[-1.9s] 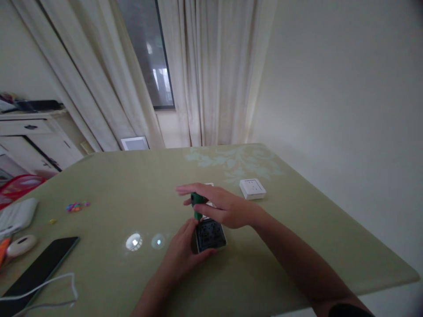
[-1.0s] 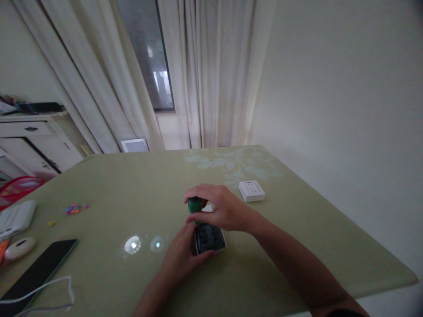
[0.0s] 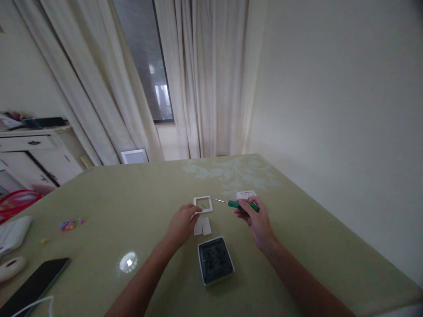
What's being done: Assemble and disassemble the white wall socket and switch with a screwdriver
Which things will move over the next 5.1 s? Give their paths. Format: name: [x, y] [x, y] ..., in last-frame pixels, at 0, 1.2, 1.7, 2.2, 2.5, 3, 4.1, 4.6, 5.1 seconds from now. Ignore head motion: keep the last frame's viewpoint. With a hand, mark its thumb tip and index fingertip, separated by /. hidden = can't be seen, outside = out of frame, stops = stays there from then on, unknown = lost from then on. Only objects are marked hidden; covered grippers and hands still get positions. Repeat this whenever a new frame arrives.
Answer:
green-handled screwdriver: [235, 204] [239, 206] [239, 207] [238, 208] [238, 210] [212, 213] [208, 216] [203, 221] [204, 220]
white switch box with black inner panel: [215, 261] [216, 264] [217, 260] [218, 261] [211, 262] [206, 257] [205, 258] [201, 252] [199, 250]
left hand: [198, 214]/[202, 214] [221, 249]/[224, 253] [221, 250]/[222, 259] [231, 273]/[229, 253] [213, 285]/[217, 243] [213, 276]/[213, 242] [214, 275]/[211, 240] [210, 264]/[207, 235] [209, 258]/[203, 234]
right hand: [240, 202]/[249, 207] [246, 200]/[250, 205] [246, 200]/[250, 206] [244, 200]/[248, 205] [248, 199]/[252, 202] [196, 202]/[203, 207] [193, 206]/[197, 209] [196, 217]/[186, 210] [191, 215]/[192, 205]

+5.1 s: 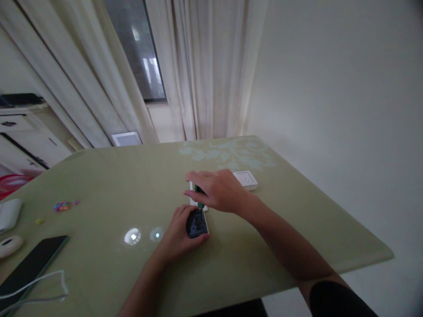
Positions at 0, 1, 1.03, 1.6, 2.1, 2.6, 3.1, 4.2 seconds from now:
green-handled screwdriver: [200, 197] [198, 195] [197, 195] [200, 193] [196, 197] [196, 193] [202, 188] [221, 190]
white switch box with black inner panel: [196, 224] [196, 223] [196, 223] [197, 223] [196, 224] [197, 224] [198, 224] [172, 213]
left hand: [205, 231]/[200, 210] [205, 231]/[200, 207] [205, 231]/[200, 208] [205, 231]/[200, 208] [204, 231]/[200, 208] [205, 233]/[201, 209] [206, 235]/[202, 210] [163, 206]/[174, 193]
right hand: [186, 193]/[187, 183] [184, 202]/[188, 190] [185, 202]/[185, 191] [185, 198]/[191, 184] [186, 202]/[180, 194] [187, 203]/[174, 186] [187, 190]/[197, 178] [226, 185]/[229, 187]

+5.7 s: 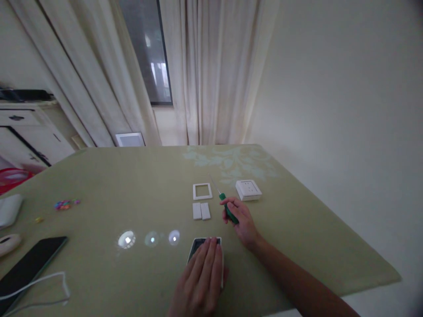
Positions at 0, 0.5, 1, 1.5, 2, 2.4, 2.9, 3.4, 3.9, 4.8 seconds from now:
green-handled screwdriver: [227, 205] [225, 203] [223, 202] [227, 203] [229, 201] [215, 211] [208, 222] [208, 222] [220, 195] [205, 199]
white switch box with black inner panel: [206, 257] [207, 239] [207, 237] [211, 238] [207, 245] [195, 247] [195, 249] [196, 250] [192, 243] [191, 242]
small metal screw: hidden hidden hidden hidden [220, 216] [210, 232] [203, 239] [205, 241] [200, 238] [196, 232]
left hand: [216, 268]/[222, 249] [223, 261]/[226, 236] [212, 254]/[232, 240] [211, 216]/[217, 205] [206, 260]/[217, 226] [188, 258]/[200, 223] [190, 261]/[198, 225] [191, 263]/[200, 226] [190, 254]/[196, 221] [191, 255]/[196, 220]
right hand: [228, 202]/[222, 205] [226, 202]/[221, 204] [223, 205]/[217, 205] [215, 216]/[218, 214] [222, 214]/[223, 213] [211, 229]/[210, 227] [206, 243]/[201, 240] [208, 243]/[205, 239] [222, 210]/[212, 195] [196, 201]/[201, 194]

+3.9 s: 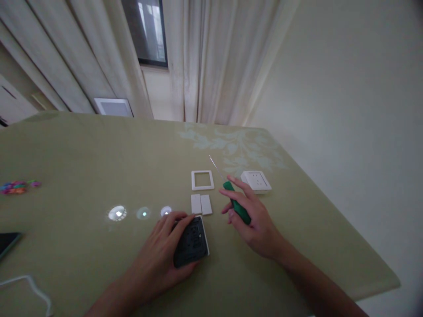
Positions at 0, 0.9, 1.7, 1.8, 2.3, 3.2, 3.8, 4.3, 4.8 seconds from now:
green-handled screwdriver: [231, 193] [216, 202] [217, 205] [217, 203] [218, 203] [218, 200] [219, 201] [217, 201] [208, 218]
right hand: [231, 210]/[220, 191] [202, 204]/[209, 196] [204, 204]/[211, 198] [205, 201]/[212, 196] [205, 201]/[212, 195] [206, 198]/[213, 192] [206, 198]/[214, 193] [206, 201]/[211, 194] [209, 232]/[192, 207]

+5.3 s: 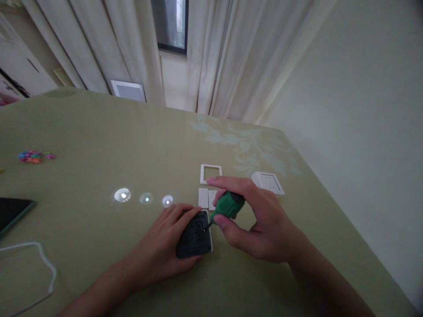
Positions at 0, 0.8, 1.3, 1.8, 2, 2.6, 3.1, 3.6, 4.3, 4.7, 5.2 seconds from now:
green-handled screwdriver: [225, 209] [226, 208] [231, 223] [231, 229] [226, 215] [235, 219] [232, 218] [234, 217] [234, 214] [228, 206] [231, 209]
right hand: [218, 220]/[207, 185] [219, 215]/[208, 185] [219, 232]/[212, 197] [209, 235]/[207, 200] [221, 218]/[207, 191] [222, 222]/[216, 189] [224, 215]/[215, 191] [220, 213]/[214, 192] [217, 216]/[215, 188] [218, 209]/[212, 181] [216, 207]/[217, 188]

